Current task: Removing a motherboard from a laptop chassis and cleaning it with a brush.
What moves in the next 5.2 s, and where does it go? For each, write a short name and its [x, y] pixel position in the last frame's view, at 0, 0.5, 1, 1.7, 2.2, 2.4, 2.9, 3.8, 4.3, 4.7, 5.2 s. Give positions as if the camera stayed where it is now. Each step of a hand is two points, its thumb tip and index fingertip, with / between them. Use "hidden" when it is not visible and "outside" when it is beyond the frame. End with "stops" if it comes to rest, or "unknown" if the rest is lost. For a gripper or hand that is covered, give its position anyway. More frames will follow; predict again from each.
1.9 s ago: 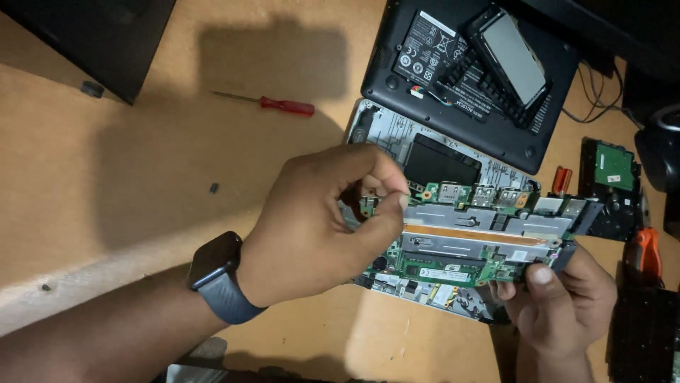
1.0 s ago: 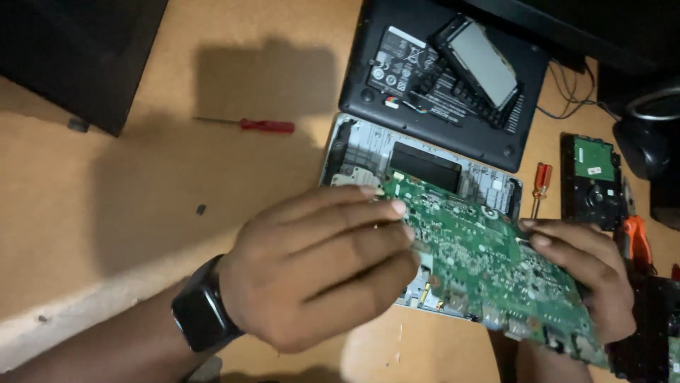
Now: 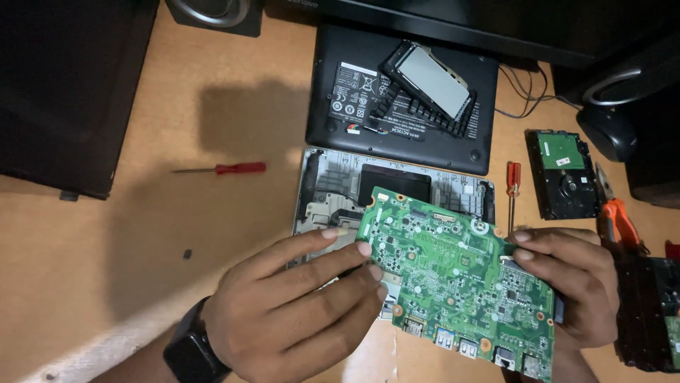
green laptop motherboard: [462, 279] [473, 300] [461, 303] [453, 307] [454, 304] [453, 305] [456, 307] [455, 305] [453, 305] [452, 305] [468, 274]
left hand: [378, 301]/[377, 304] [360, 305]/[367, 289] [368, 307]/[368, 301] [371, 309]/[372, 301] [383, 315]/[384, 301] [386, 314]/[384, 304] [388, 311]/[387, 309] [386, 312]/[390, 313] [381, 320]/[390, 315] [381, 320]/[388, 313] [354, 263]/[369, 260]
right hand: [524, 306]/[528, 253] [520, 263]/[517, 239] [497, 292]/[481, 250] [514, 297]/[456, 258] [475, 278]/[459, 254] [471, 284]/[458, 258] [508, 272]/[466, 257] [495, 278]/[474, 253] [491, 279]/[472, 256] [487, 287]/[468, 257] [481, 278]/[481, 267]

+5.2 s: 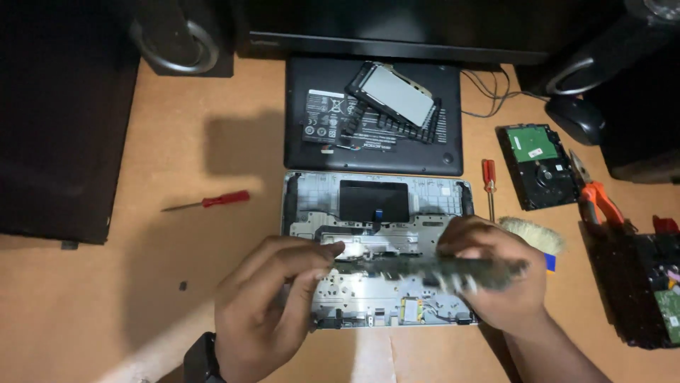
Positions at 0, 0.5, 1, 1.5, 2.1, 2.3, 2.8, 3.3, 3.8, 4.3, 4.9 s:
green laptop motherboard: [427, 269] [421, 246] [414, 230] [410, 224] [402, 220] [402, 220] [405, 226] stops
left hand: [313, 271]/[330, 266] [329, 262]/[335, 260] [330, 260]/[336, 258] [331, 262]/[336, 256] [331, 256]/[333, 255] [329, 255]/[332, 253] [333, 259]/[332, 253] stops
right hand: [447, 272]/[446, 261] [435, 260]/[446, 247] [438, 257]/[452, 255] [440, 249]/[447, 243] [440, 254]/[445, 243] [445, 251]/[444, 237] [438, 249]/[444, 248] [436, 248]/[445, 248] [434, 250]/[440, 245] [433, 256]/[441, 251] [436, 259]/[443, 253]

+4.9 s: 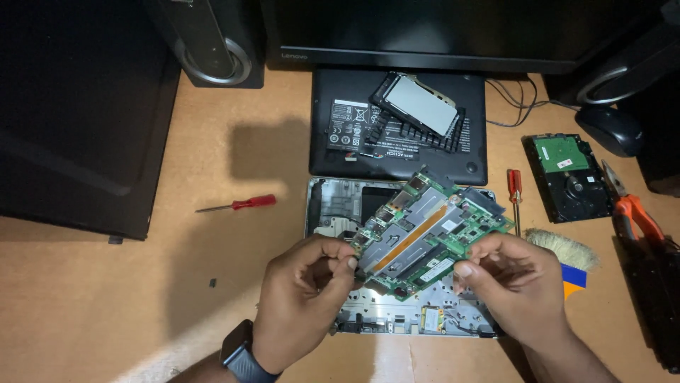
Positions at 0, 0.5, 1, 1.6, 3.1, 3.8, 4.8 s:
green laptop motherboard: [424, 235] [426, 227] [428, 234] [426, 231] [437, 243] [440, 255] [441, 252]
left hand: [352, 265]/[355, 262] [354, 261]/[357, 258] [358, 267]/[360, 262] [357, 264]/[360, 259] [343, 266]/[351, 258] [338, 268]/[338, 274] [339, 266]/[339, 273]
right hand: [459, 267]/[465, 262] [470, 257]/[468, 247] [462, 262]/[471, 256] [460, 259]/[467, 250] [481, 265]/[484, 269] [484, 282]/[499, 296] [487, 280]/[495, 289]

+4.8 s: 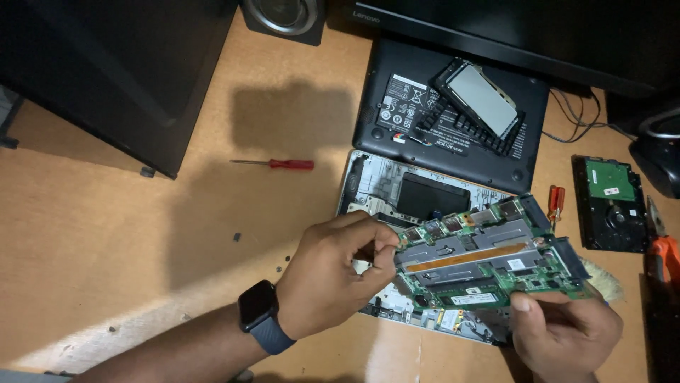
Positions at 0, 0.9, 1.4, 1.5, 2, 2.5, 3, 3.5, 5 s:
green laptop motherboard: [484, 256] [485, 247] [485, 249] [485, 249] [483, 249] [482, 249] [483, 248] [481, 249] [477, 228]
left hand: [385, 249]/[384, 257] [400, 257]/[411, 254] [400, 262]/[402, 265] [399, 262]/[402, 265] [398, 262]/[399, 269] [398, 259]/[398, 266] [399, 259]/[402, 262] [396, 259]/[400, 265] [396, 249]/[399, 247]
right hand: [518, 294]/[521, 303] [538, 263]/[534, 267] [535, 268]/[530, 277] [534, 268]/[530, 276] [531, 267]/[528, 273] [528, 269]/[526, 279] [532, 267]/[530, 275] [530, 270]/[527, 274] [509, 262]/[513, 257]

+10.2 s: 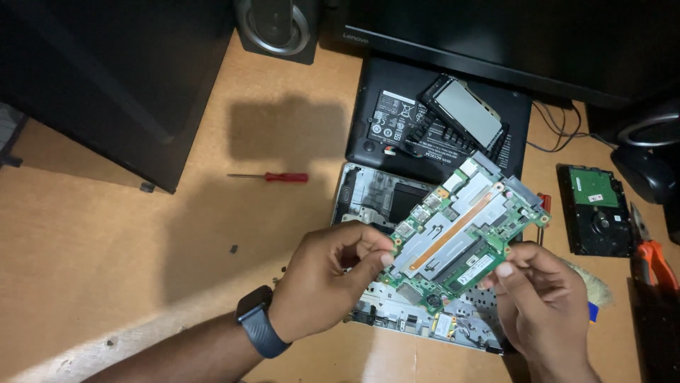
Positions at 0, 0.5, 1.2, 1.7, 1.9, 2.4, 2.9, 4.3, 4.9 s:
green laptop motherboard: [463, 231] [459, 232] [461, 235] [461, 235] [459, 234] [457, 237] [452, 248] [469, 233] [464, 237]
left hand: [387, 254]/[389, 253] [384, 250]/[389, 248] [377, 248]/[384, 246] [379, 248]/[385, 245] [378, 250]/[383, 247] [374, 245]/[382, 242] [373, 238]/[377, 239] [392, 257]/[398, 247] [390, 255]/[396, 246]
right hand: [501, 269]/[503, 252] [485, 270]/[494, 263] [483, 274]/[496, 267] [482, 275]/[495, 269] [481, 275]/[493, 269] [473, 279]/[487, 278] [457, 295]/[481, 288] [479, 271]/[492, 271] [478, 272]/[489, 268]

